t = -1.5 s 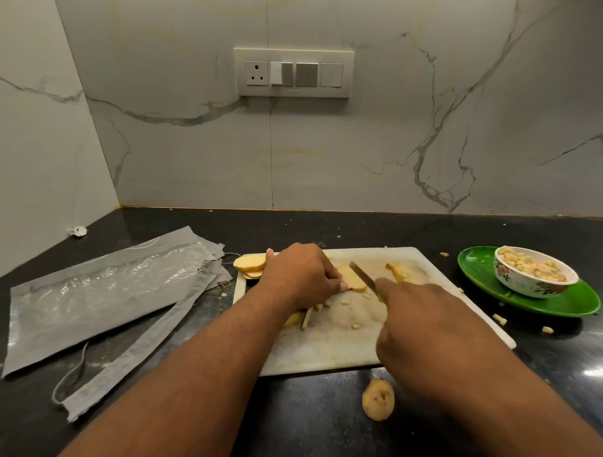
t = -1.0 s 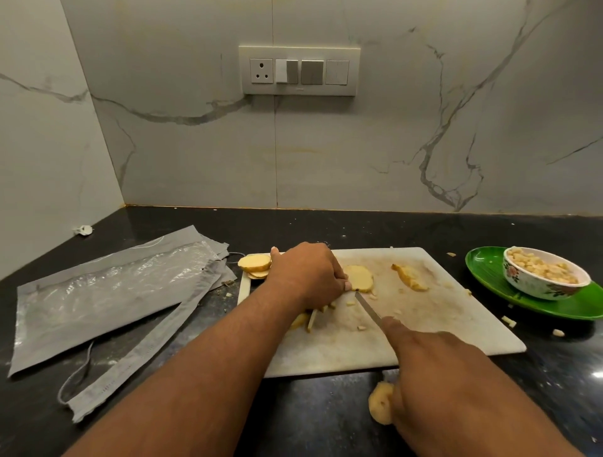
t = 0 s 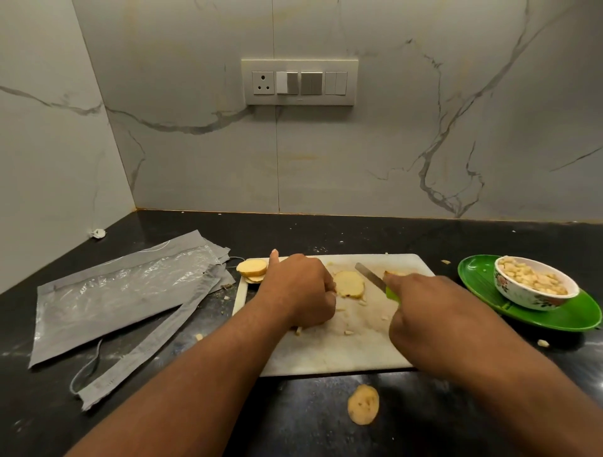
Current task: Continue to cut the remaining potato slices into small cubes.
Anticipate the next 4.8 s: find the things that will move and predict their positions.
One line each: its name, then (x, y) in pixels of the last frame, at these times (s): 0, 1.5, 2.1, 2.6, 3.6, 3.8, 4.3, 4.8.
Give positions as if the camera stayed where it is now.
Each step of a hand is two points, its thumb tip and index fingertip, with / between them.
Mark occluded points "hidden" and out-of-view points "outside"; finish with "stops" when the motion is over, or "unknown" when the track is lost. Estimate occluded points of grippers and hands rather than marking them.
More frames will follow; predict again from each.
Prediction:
green-handled knife: (383, 285) (380, 311) (387, 296) (381, 300) (363, 305) stops
scored potato slice: (349, 284) (373, 285) (388, 282) stops
potato end piece with skin: hidden (296, 276) (297, 277) (297, 277) (293, 284) (295, 283) (272, 261) (266, 266)
left hand: (333, 288)/(336, 286) (312, 277)/(311, 258) (310, 289)/(307, 260) (308, 289)/(308, 259) (304, 297)/(300, 268) (310, 295)/(297, 273) (291, 262)/(274, 255) (304, 289)/(296, 275)
right hand: (397, 302)/(378, 268) (388, 327)/(380, 298) (389, 320)/(382, 280) (386, 323)/(376, 281) (371, 316)/(358, 282) (372, 318)/(357, 282) (371, 317)/(356, 281) (370, 321)/(364, 304)

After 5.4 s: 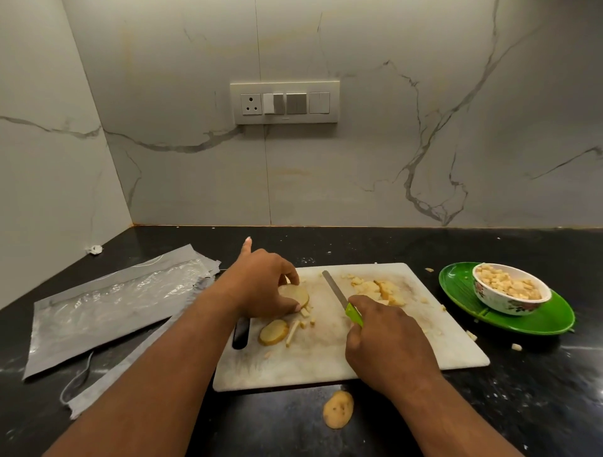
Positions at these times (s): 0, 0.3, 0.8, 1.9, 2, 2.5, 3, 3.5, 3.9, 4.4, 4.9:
green-handled knife: (347, 306) (353, 304) (350, 298) (357, 323) (359, 312) (358, 317) (348, 319) (337, 308) (334, 292) (344, 311) (343, 327)
round potato slice: (293, 295) (327, 290) stops
left hand: (304, 296)/(301, 278) (331, 271)/(335, 265) (330, 291)/(327, 284) (330, 291)/(325, 289) (329, 291)/(325, 288) (329, 290)/(325, 289) (329, 289)/(324, 288) (330, 288)/(319, 292) (321, 289)/(318, 290) stops
right hand: (354, 316)/(347, 284) (357, 313)/(353, 280) (354, 314)/(351, 275) (359, 346)/(351, 304) (362, 333)/(352, 294) (363, 337)/(352, 296) (349, 344)/(343, 304) (340, 334)/(333, 297) (336, 319)/(335, 286) (344, 332)/(339, 290) (337, 355)/(335, 303)

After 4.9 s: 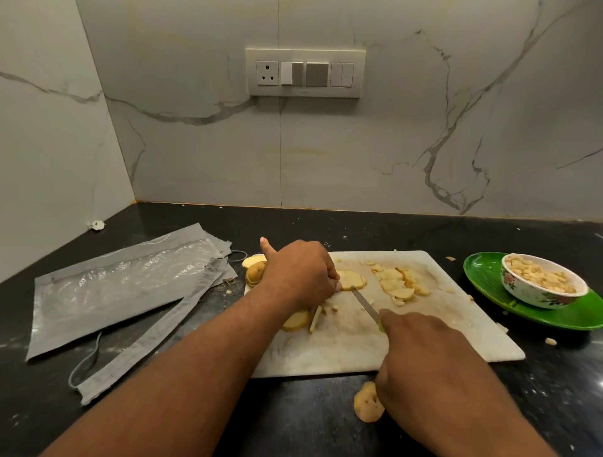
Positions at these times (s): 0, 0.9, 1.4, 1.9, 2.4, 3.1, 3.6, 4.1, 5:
green-handled knife: (375, 316) (347, 281) (355, 284) (366, 304) (370, 319) (348, 250) (356, 230) (364, 236) (373, 279)
left hand: (339, 274)/(334, 276) (334, 273)/(331, 276) (335, 272)/(332, 275) (335, 274)/(333, 276) (335, 273)/(332, 276) (332, 275)/(333, 275) (333, 286)/(355, 258) (345, 286)/(354, 270) (350, 283)/(344, 270)
right hand: (370, 345)/(365, 290) (350, 308)/(348, 276) (359, 311)/(355, 273) (366, 333)/(360, 284) (374, 348)/(364, 297) (368, 275)/(373, 268) (365, 253)/(368, 257) (365, 257)/(374, 267) (385, 294)/(369, 257)

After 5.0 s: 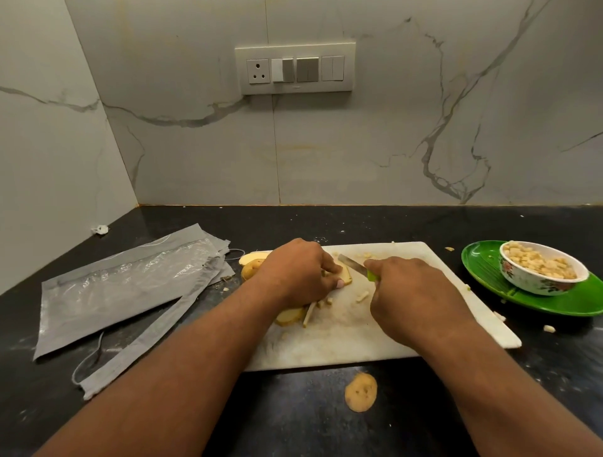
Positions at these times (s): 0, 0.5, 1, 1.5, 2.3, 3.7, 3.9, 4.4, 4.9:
green-handled knife: (365, 271) (357, 288) (350, 273) (358, 306) (343, 286) (341, 277) (339, 282) (352, 286) (363, 286)
round potato slice: (341, 274) (342, 278) (339, 275) (339, 275) (341, 276) (336, 275) (334, 274) (334, 276) (371, 277)
left hand: (344, 277)/(339, 264) (344, 275)/(337, 268) (339, 272)/(335, 263) (340, 270)/(334, 266) (337, 270)/(328, 272) (333, 271)/(332, 269) (328, 271)/(329, 269) (316, 258)/(329, 254) (310, 246)/(322, 237)
right hand: (376, 286)/(362, 250) (374, 321)/(356, 289) (360, 294)/(351, 263) (353, 373)/(355, 298) (352, 325)/(342, 282) (350, 301)/(342, 267) (350, 304)/(339, 269) (365, 312)/(353, 264) (375, 323)/(369, 273)

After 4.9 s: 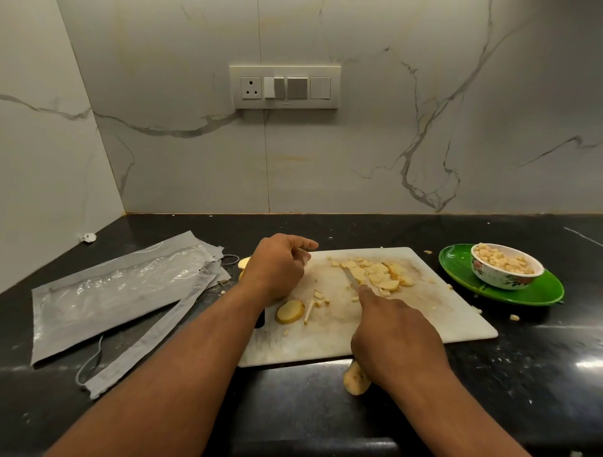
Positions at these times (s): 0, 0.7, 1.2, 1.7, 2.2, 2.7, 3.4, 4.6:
green-handled knife: (355, 284) (338, 277) (339, 270) (312, 272) (312, 266) (317, 271) (323, 273) (326, 325)
potato end piece with skin: (248, 275) (248, 275) (262, 272) (258, 259) (258, 249) (263, 256) (260, 261) (260, 261)
round potato slice: hidden hidden hidden (260, 276) (260, 276) (267, 272) (270, 275) (297, 261)
left hand: (304, 250)/(315, 242) (259, 230)/(265, 223) (267, 287)/(263, 264) (260, 269)/(262, 263) (264, 260)/(272, 231) (268, 281)/(265, 264) (271, 287)/(264, 273) (302, 268)/(301, 252)
right hand: (367, 316)/(360, 271) (355, 303)/(342, 261) (354, 290)/(337, 257) (328, 273)/(306, 253) (329, 265)/(306, 249) (330, 271)/(308, 253) (338, 283)/(318, 256) (333, 361)/(327, 295)

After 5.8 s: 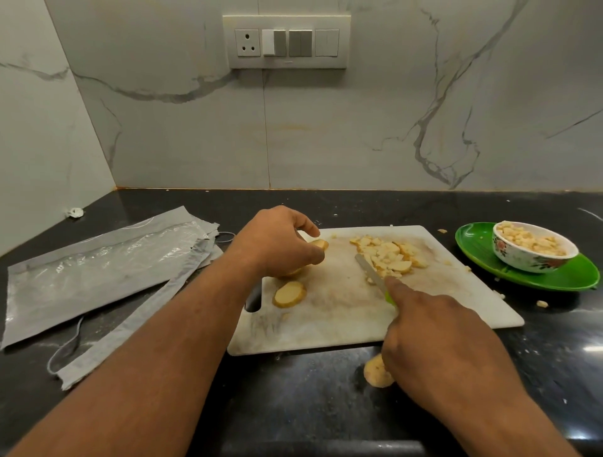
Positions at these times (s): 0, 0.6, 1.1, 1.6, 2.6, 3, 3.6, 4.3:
green-handled knife: (380, 283) (379, 277) (362, 258) (362, 255) (369, 266) (354, 255) (357, 275) (345, 257)
round potato slice: (318, 245) (333, 265) (340, 259) (343, 257) (342, 257) (339, 259) (342, 259) (333, 259)
left hand: (321, 252)/(321, 232) (335, 263)/(339, 246) (342, 258)/(338, 247) (341, 255)/(336, 250) (344, 253)/(334, 251) (331, 253)/(330, 252) (332, 255)/(328, 255) (315, 256)/(326, 258)
right hand: (392, 316)/(386, 255) (394, 296)/(376, 244) (370, 269)/(358, 237) (369, 270)/(359, 235) (379, 300)/(365, 263) (365, 280)/(354, 244) (371, 312)/(355, 263) (359, 283)/(345, 245)

